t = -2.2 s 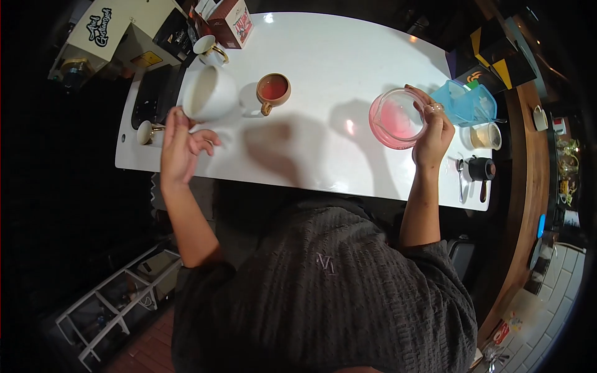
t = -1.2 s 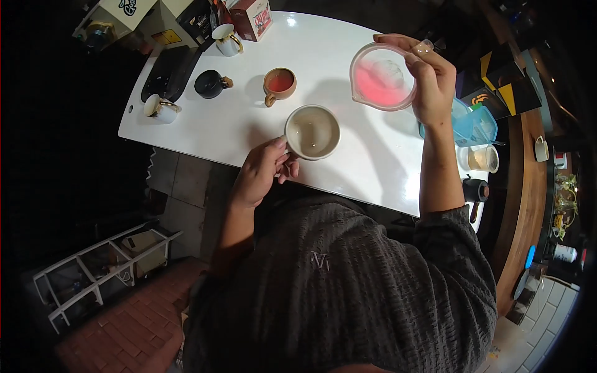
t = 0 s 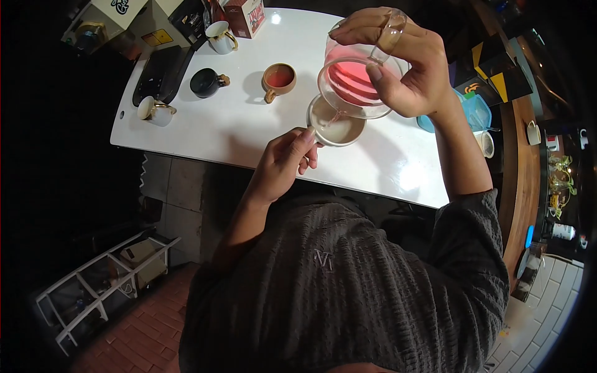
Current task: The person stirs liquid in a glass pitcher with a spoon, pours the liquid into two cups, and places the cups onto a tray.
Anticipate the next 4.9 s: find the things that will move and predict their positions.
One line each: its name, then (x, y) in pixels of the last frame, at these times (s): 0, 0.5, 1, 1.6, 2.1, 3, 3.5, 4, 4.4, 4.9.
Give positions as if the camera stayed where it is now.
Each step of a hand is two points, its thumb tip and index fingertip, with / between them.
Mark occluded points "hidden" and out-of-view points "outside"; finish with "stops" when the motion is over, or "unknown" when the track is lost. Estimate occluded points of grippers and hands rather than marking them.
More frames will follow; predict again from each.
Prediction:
white ceramic cup with wooden handle: (336, 125) (341, 128) (344, 127) (347, 119) (352, 122) (352, 130) (350, 126) (353, 125) (351, 121) (348, 116)
clear glass pitcher: (359, 75) (364, 79) (372, 76) (382, 70) (384, 72) (383, 80) (381, 77) (381, 75) (379, 72) (377, 68)
left hand: (306, 132)/(317, 152) (306, 131)/(312, 156) (307, 125)/(326, 152) (311, 120)/(329, 145) (324, 128)/(336, 152) (327, 137)/(330, 166) (327, 133)/(330, 161) (329, 132)/(337, 156) (328, 128)/(331, 156) (327, 125)/(332, 150)
right hand: (371, 65)/(353, 40) (374, 72)/(354, 41) (385, 68)/(364, 42) (394, 65)/(378, 42) (395, 71)/(381, 44) (396, 81)/(381, 52) (393, 77)/(376, 48) (392, 76)/(375, 46) (389, 75)/(372, 46) (389, 71)/(370, 42)

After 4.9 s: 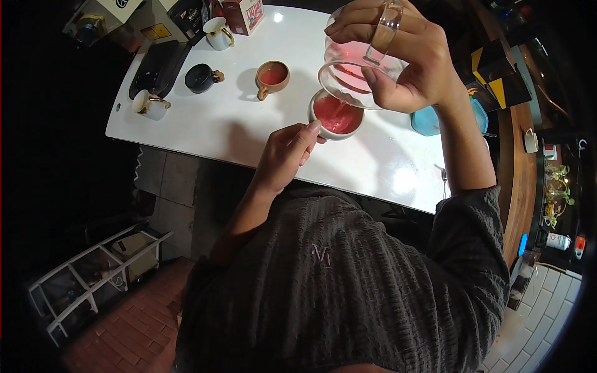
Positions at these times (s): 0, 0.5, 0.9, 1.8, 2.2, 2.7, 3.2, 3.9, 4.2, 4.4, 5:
white ceramic cup with wooden handle: (336, 115) (337, 116) (333, 115) (304, 106) (247, 122) (216, 144) (210, 151) (210, 150) (208, 150) (206, 151) (225, 142)
clear glass pitcher: (359, 63) (353, 60) (346, 59) (335, 49) (301, 48) (278, 52) (272, 51) (267, 52) (266, 51) (268, 52) (255, 47)
left hand: (313, 123)/(318, 149) (315, 124)/(321, 147) (309, 123)/(316, 146) (282, 118)/(291, 143) (228, 140)/(240, 160) (202, 164)/(213, 185) (197, 172)/(211, 188) (199, 169)/(212, 190) (197, 169)/(212, 188) (196, 170)/(210, 190) (209, 161)/(218, 180)
right hand: (371, 66)/(352, 36) (365, 63)/(347, 35) (357, 62)/(340, 33) (356, 25)/(333, 16) (302, 31)/(305, 28) (270, 54)/(276, 38) (265, 53)/(271, 37) (261, 53)/(266, 38) (261, 53)/(265, 38) (262, 51)/(268, 37) (253, 28)/(249, 20)

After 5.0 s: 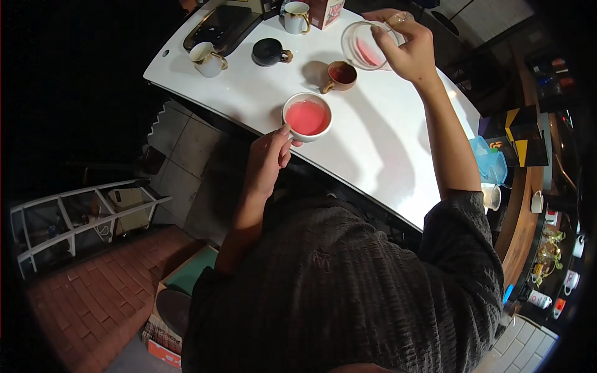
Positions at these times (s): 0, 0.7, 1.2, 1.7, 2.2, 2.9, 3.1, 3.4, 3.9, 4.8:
white ceramic cup with wooden handle: (307, 117) (340, 123) (348, 125) (361, 124) (377, 117) (371, 105) (370, 100) (370, 96) (370, 92) (368, 91)
clear glass pitcher: (369, 46) (366, 73) (372, 74) (394, 79) (431, 82) (424, 160) (423, 168) (431, 173) (437, 174) (439, 172)
left hand: (284, 129)/(286, 150) (320, 124)/(322, 149) (330, 125)/(328, 152) (344, 123)/(340, 150) (360, 122)/(353, 145) (363, 111)/(361, 124) (363, 106)/(362, 119) (364, 101)/(361, 113) (364, 94)/(361, 107) (355, 99)/(354, 109)
right hand: (376, 30)/(372, 22) (371, 99)/(358, 75) (378, 112)/(361, 87) (401, 115)/(384, 88) (434, 110)/(429, 87) (446, 157)/(444, 151) (441, 169)/(441, 161) (450, 178)/(451, 169) (457, 181)/(455, 174) (445, 181)/(452, 189)

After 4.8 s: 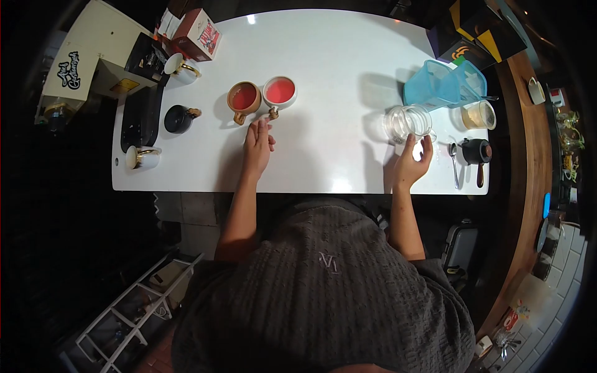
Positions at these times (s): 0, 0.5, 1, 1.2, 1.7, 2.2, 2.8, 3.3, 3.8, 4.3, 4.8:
round dark serving tray: (256, 350) (256, 350) (256, 350) (256, 350) (256, 350) (257, 352) (232, 363) (223, 324) (246, 230) (220, 210) (217, 200)
left hand: (260, 119)/(271, 125) (209, 166)/(217, 163) (244, 300)/(236, 296) (256, 337)/(245, 338) outside outside outside (227, 346)/(220, 337) (224, 271)/(220, 261) (196, 243)/(195, 233) (189, 234)/(188, 224)
right hand: (410, 137)/(426, 138) (353, 138)/(350, 125) (281, 170)/(270, 162) (240, 237)/(230, 235) (231, 333)/(227, 329) (242, 336)/(247, 328) (204, 337)/(211, 332) (242, 271)/(237, 257) (284, 177)/(284, 161) (258, 158)/(266, 141) (230, 116)/(231, 121)

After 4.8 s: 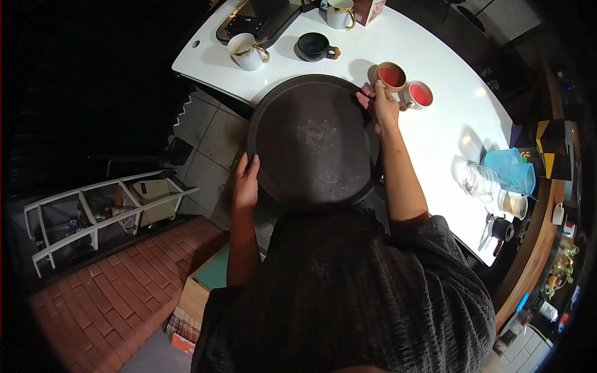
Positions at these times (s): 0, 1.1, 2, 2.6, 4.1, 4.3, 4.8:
white ceramic cup with wooden handle: (418, 95) (418, 95) (418, 95) (421, 92) (409, 107) stops
brown ceramic cup: (390, 77) (350, 84) (338, 93) (338, 93) (353, 87) stops
round dark serving tray: (314, 142) (340, 139) (340, 137) (342, 138) (359, 129) stops
left hand: (256, 157)/(257, 147) (283, 166)/(272, 158) (284, 164)/(277, 156) (287, 163)/(284, 158) (306, 165)/(305, 163) (301, 163)/(301, 158) (295, 158)/(295, 153)
right hand: (380, 82)/(371, 86) (359, 96)/(353, 110) (413, 102)/(411, 107) (419, 103)/(408, 107) (398, 112)/(388, 110) (396, 111)/(388, 109) (386, 109)/(380, 109)

